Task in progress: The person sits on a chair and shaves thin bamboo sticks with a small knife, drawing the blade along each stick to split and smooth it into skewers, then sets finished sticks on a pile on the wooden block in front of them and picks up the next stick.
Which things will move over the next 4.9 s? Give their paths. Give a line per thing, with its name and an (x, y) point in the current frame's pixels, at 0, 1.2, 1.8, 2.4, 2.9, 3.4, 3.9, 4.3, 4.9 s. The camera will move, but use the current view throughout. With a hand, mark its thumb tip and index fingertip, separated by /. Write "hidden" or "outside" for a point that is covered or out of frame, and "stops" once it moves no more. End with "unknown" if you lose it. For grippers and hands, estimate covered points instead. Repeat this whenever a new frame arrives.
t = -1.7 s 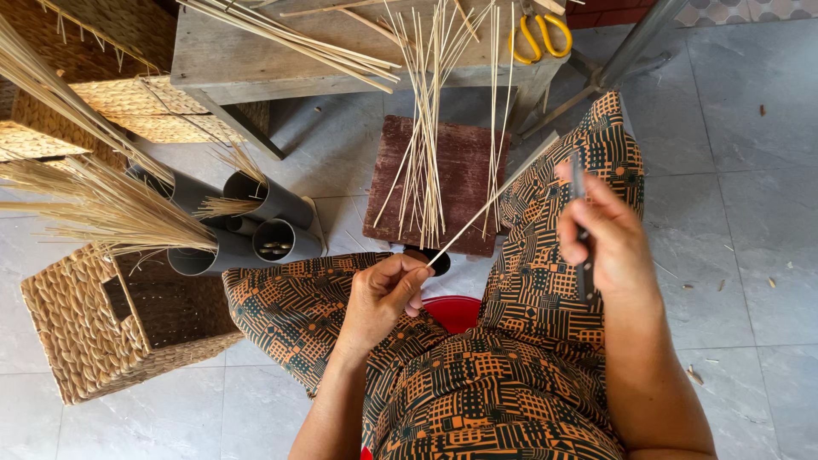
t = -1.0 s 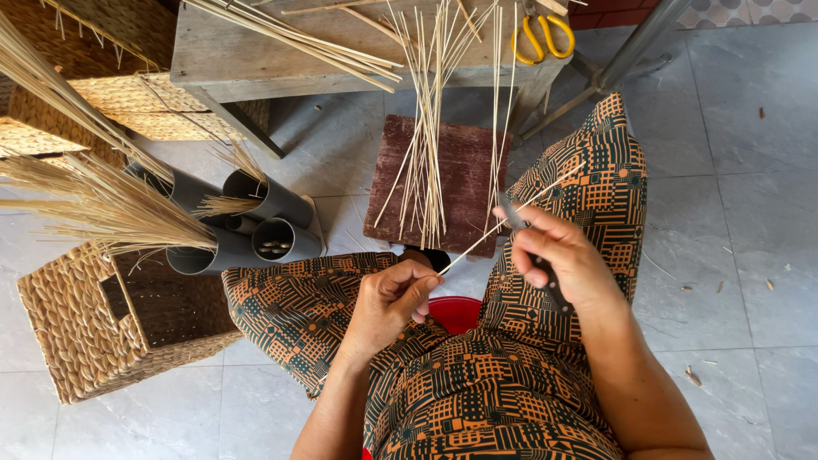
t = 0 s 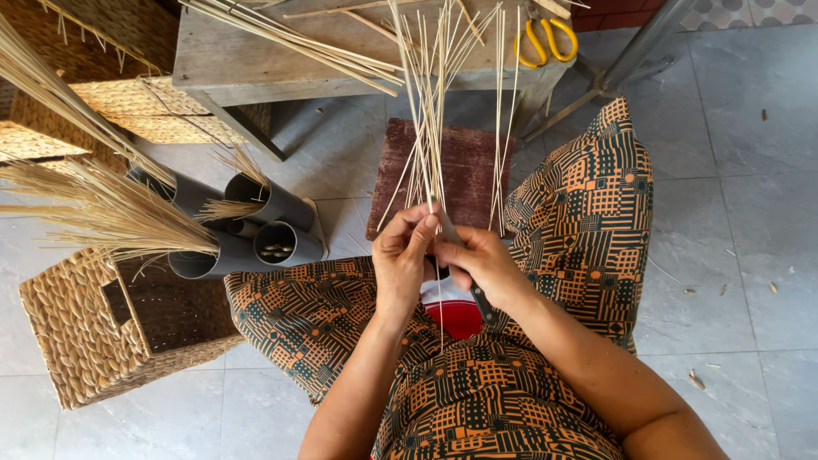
small black-handled knife: (464, 263) (468, 174) (463, 183) (425, 222) (481, 195) (479, 196) (502, 167) (464, 196) (456, 255)
thin bamboo stick: (429, 211) (487, 134) (487, 134) (487, 134) (486, 139) (483, 139) (499, 129) hidden hidden
thin bamboo stick: hidden hidden hidden (390, 177) (383, 184) (381, 182) (378, 177) (392, 168) (474, 127)
left hand: (432, 218)/(437, 206) (393, 249)/(396, 242) (394, 249)/(397, 242) (413, 249)/(417, 237) (405, 244)/(410, 238) (402, 243)/(407, 239) (402, 244)/(407, 240) (402, 246)/(409, 241) (413, 254)/(424, 252)
right hand: (438, 247)/(436, 254) (445, 150)/(447, 153) (440, 162)/(443, 166) (404, 211)/(404, 211) (463, 175)/(473, 166) (466, 176)/(476, 164) (482, 147)/(494, 146) (453, 170)/(440, 164) (437, 241)/(419, 223)

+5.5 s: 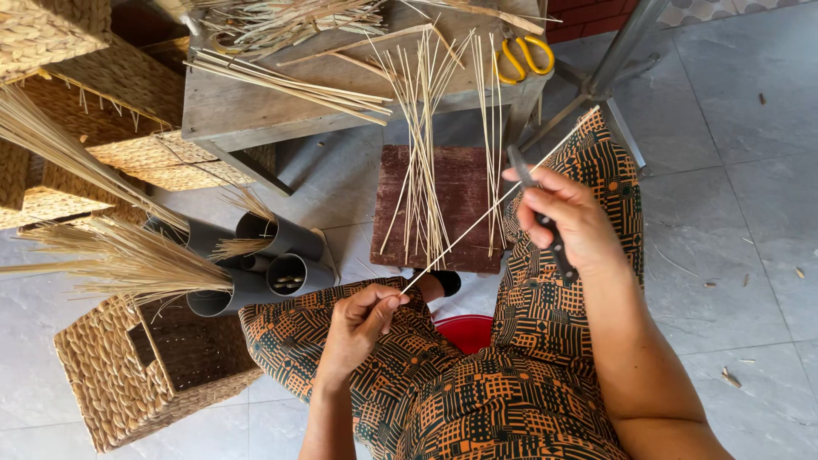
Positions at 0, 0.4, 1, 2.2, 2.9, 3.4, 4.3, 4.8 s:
small black-handled knife: (542, 215) (618, 185) (449, 284) (475, 273) (496, 256) (589, 207) (539, 230) (518, 255)
thin bamboo stick: (498, 203) (471, 201) (482, 179) (485, 189) (489, 205) (478, 195) (496, 212) (476, 198)
left hand: (397, 300)/(404, 299) (370, 307)/(379, 309) (411, 291)/(414, 286) (421, 295)/(421, 289) (411, 296)/(418, 297) (387, 300)/(395, 299) (406, 299)/(413, 302) (410, 291)/(417, 297)
right hand: (530, 194)/(509, 176) (616, 157)/(604, 130) (438, 284)/(417, 269) (457, 269)/(434, 250) (477, 241)/(455, 228) (586, 179)/(569, 156) (526, 210)/(505, 190) (504, 242)/(483, 214)

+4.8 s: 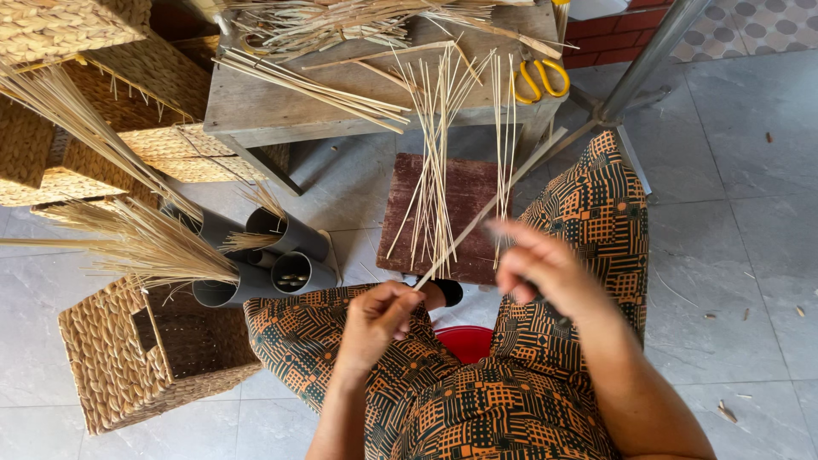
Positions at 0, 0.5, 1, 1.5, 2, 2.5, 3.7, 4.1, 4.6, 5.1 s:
small black-handled knife: (524, 268) (523, 264) (597, 238) (481, 291) (575, 236) (492, 288) (604, 231) (477, 293) (520, 267) (591, 230)
thin bamboo stick: (486, 211) (511, 228) (488, 205) (501, 220) (495, 237) (504, 214) (484, 216) (488, 217) (500, 238) (492, 251)
left hand: (415, 297)/(421, 303) (422, 303)/(428, 307) (388, 303)/(395, 303) (415, 301)/(420, 306) (391, 306)/(397, 309) (417, 300)/(420, 303) (400, 300)/(406, 298) (424, 297)/(432, 296) (413, 307)/(422, 311) (398, 309)/(406, 315)
right hand: (511, 255)/(492, 226) (511, 245)/(489, 234) (595, 214)/(578, 187) (464, 279)/(442, 262) (575, 212)/(559, 188) (477, 281)/(456, 245) (609, 202)/(599, 176) (471, 288)/(450, 257) (507, 252)/(488, 239) (595, 206)/(579, 187)

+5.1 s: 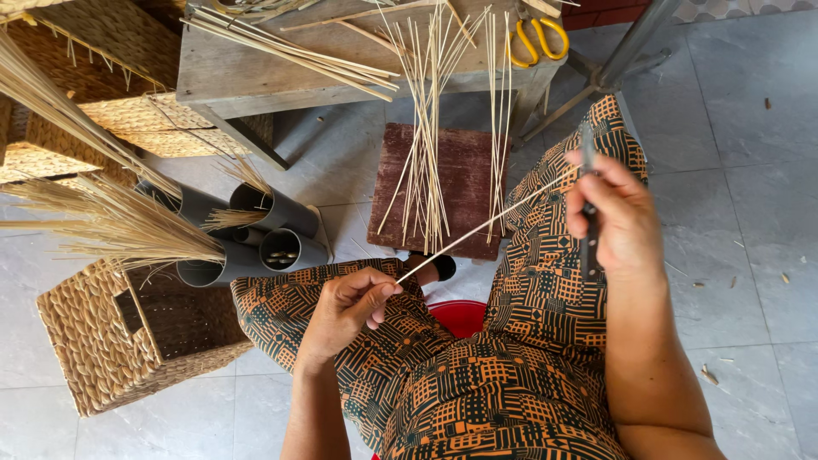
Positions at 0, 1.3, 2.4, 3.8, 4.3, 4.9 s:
small black-handled knife: (588, 202) (542, 228) (504, 247) (473, 273) (499, 258) (496, 260)
thin bamboo stick: (486, 225) (486, 223) (486, 210) (396, 252) (441, 252) (468, 235)
left hand: (390, 286)/(398, 291) (398, 286)/(405, 291) (405, 281)/(413, 286) (392, 254)/(398, 245) (420, 269)/(424, 257) (418, 282)/(425, 286)
right hand: (592, 177)/(577, 157) (535, 208)/(512, 192) (490, 230)/(468, 216) (459, 257)/(440, 229) (486, 241)/(467, 219) (480, 244)/(458, 231)

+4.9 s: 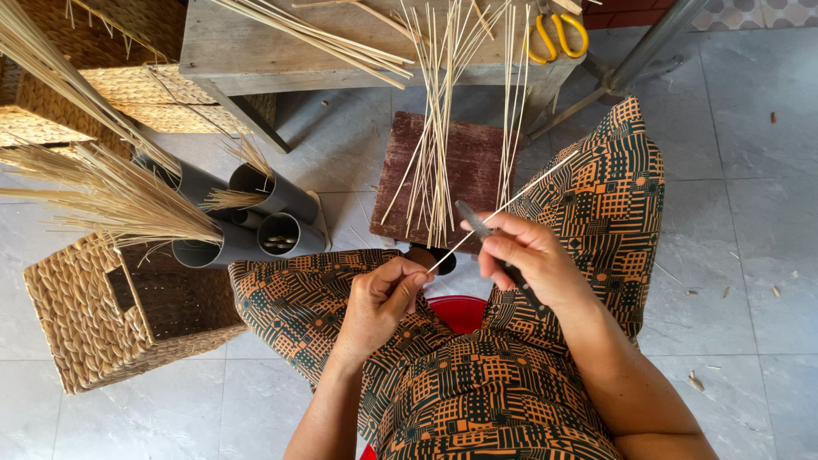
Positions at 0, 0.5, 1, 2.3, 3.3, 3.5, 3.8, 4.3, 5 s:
small black-handled knife: (502, 258) (554, 229) (598, 213) (597, 215) (477, 271) (504, 253) (549, 227) (515, 255) (520, 246)
thin bamboo stick: (476, 231) (484, 230) (451, 217) (453, 225) (450, 245) (453, 247) (452, 250) (438, 248) (443, 260)
left hand: (422, 275)/(429, 280) (411, 280)/(416, 284) (400, 267)/(407, 272) (398, 273)/(403, 278) (424, 273)/(425, 276) (420, 277)/(422, 282) (415, 282)/(415, 288) (411, 273)/(413, 279) (415, 282)/(416, 288)
right hand: (488, 241)/(466, 226) (547, 209)/(528, 189) (599, 189)/(581, 163) (600, 193)/(589, 151) (463, 258)/(442, 237) (491, 235)/(468, 220) (543, 207)/(525, 184) (505, 243)/(484, 206) (509, 226)/(486, 210)

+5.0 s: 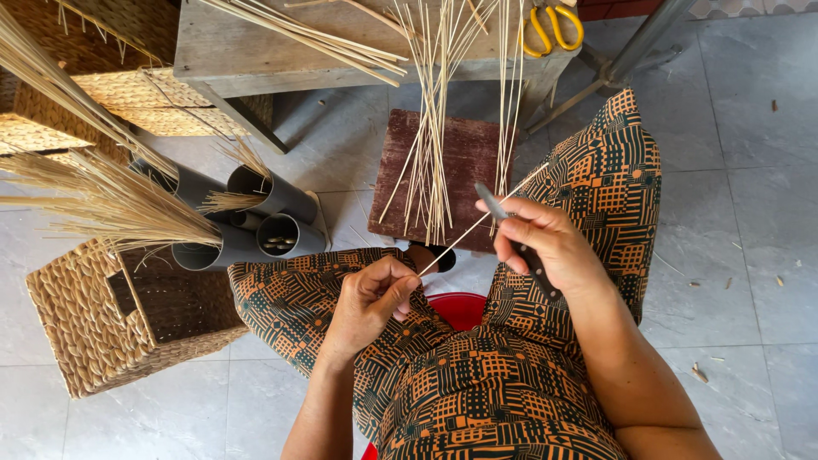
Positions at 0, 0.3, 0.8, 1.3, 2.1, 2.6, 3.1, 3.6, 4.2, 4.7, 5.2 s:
small black-handled knife: (518, 241) (577, 207) (480, 268) (538, 235) (489, 261) (502, 249) (583, 207) (535, 230) (523, 239) (511, 249) (485, 264)
thin bamboo stick: (441, 257) (430, 259) (432, 258) (431, 263) (427, 263) (421, 273) (409, 274) (414, 275) (413, 273) (416, 267) (429, 269)
left hand: (413, 280)/(414, 286) (403, 283)/(404, 288) (412, 275)/(413, 283) (408, 283)/(408, 289) (416, 274)/(418, 278) (416, 279)/(418, 284) (406, 276)/(407, 284) (411, 277)/(412, 285) (409, 276)/(411, 282) (415, 270)/(418, 275) (425, 274)/(427, 275)
right hand: (507, 222)/(483, 206) (577, 182)/(561, 158) (467, 253)/(443, 230) (529, 207)/(509, 187) (473, 245)/(450, 223) (492, 230)/(471, 219) (586, 182)/(569, 159) (537, 206)/(529, 170) (524, 215)/(511, 178) (508, 229)/(493, 191) (474, 245)/(455, 236)

